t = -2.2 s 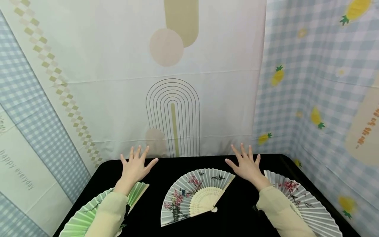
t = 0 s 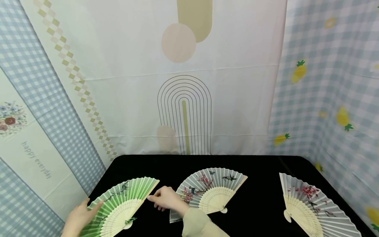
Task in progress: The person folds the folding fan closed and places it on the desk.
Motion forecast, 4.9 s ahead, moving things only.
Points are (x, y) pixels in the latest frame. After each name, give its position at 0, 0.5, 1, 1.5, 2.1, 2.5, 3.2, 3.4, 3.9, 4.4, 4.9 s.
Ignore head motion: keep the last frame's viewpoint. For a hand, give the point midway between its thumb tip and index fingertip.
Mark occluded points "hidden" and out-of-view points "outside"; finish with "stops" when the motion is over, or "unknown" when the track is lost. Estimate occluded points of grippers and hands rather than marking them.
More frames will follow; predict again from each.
green folding fan: (120, 205) (120, 205) (123, 201) (125, 201) (131, 191) (139, 180) (156, 152) (162, 144) (181, 133) (190, 132) (191, 134)
left hand: (97, 202) (96, 205) (96, 205) (99, 203) (105, 193) (114, 181) (130, 158) (132, 153) (146, 149) (155, 147) (164, 148)
right hand: (151, 201) (146, 206) (142, 209) (144, 205) (153, 190) (164, 180) (183, 156) (188, 150) (205, 144) (213, 146) (215, 147)

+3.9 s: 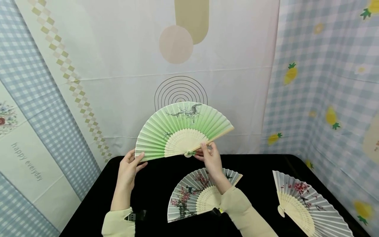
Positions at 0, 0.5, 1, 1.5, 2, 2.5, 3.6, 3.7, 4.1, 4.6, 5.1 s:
green folding fan: (183, 130) (192, 129) (193, 131) (192, 133) (191, 137) (191, 142) (190, 146) (190, 146) (192, 148) stops
left hand: (144, 150) (152, 147) (161, 148) (162, 148) (162, 147) (162, 149) (166, 149) (166, 150) (169, 151) (170, 152) (172, 151)
right hand: (203, 143) (210, 145) (212, 146) (212, 148) (210, 153) (207, 155) (206, 158) stops

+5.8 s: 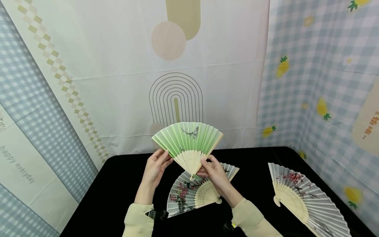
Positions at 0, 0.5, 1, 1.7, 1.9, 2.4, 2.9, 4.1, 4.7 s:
green folding fan: (189, 148) (190, 150) (190, 151) (191, 153) (190, 153) (190, 154) (190, 156) (191, 159) (190, 159)
left hand: (171, 148) (173, 149) (175, 149) (177, 149) (177, 149) (178, 149) (179, 150) stops
right hand: (202, 157) (201, 158) (201, 159) (200, 159) (200, 159) (198, 161) (197, 162) (196, 165) (195, 166)

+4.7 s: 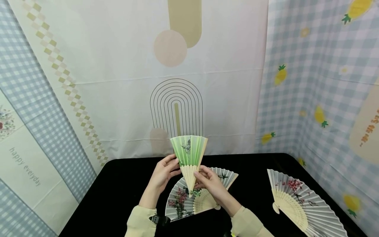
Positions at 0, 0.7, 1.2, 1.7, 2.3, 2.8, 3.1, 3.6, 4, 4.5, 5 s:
left hand: (180, 156) (181, 157) (183, 157) (183, 158) (184, 158) (183, 159) (184, 159) (187, 159) stops

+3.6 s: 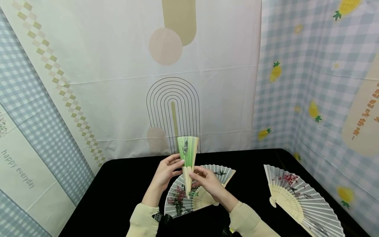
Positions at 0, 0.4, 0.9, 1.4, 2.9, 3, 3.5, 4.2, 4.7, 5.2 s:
green folding fan: (188, 165) (189, 166) (189, 165) (189, 166) (187, 169) (188, 169) (187, 170) (177, 169) (166, 168) (151, 167)
left hand: (185, 157) (186, 157) (186, 157) (187, 157) (188, 160) (188, 160) (187, 160) (176, 155) (163, 151) (146, 151)
right hand: (189, 170) (190, 171) (190, 172) (190, 172) (188, 174) (188, 175) (187, 176) (183, 184) (172, 183) (159, 182)

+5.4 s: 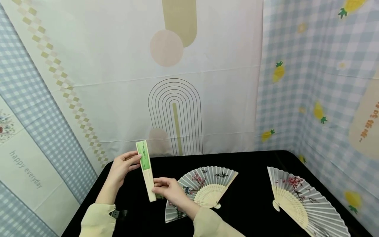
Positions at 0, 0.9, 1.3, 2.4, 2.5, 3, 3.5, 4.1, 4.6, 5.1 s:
green folding fan: (146, 170) (137, 176) (136, 180) (135, 189) (135, 190) (135, 192) stops
left hand: (142, 152) (132, 155) (132, 161) (133, 172) (133, 173) (132, 177) (132, 179) (131, 180) (130, 177) (135, 168)
right hand: (154, 185) (142, 190) (140, 195) (141, 203) (141, 203) (141, 204) (142, 205) (141, 205) (141, 203) (160, 185)

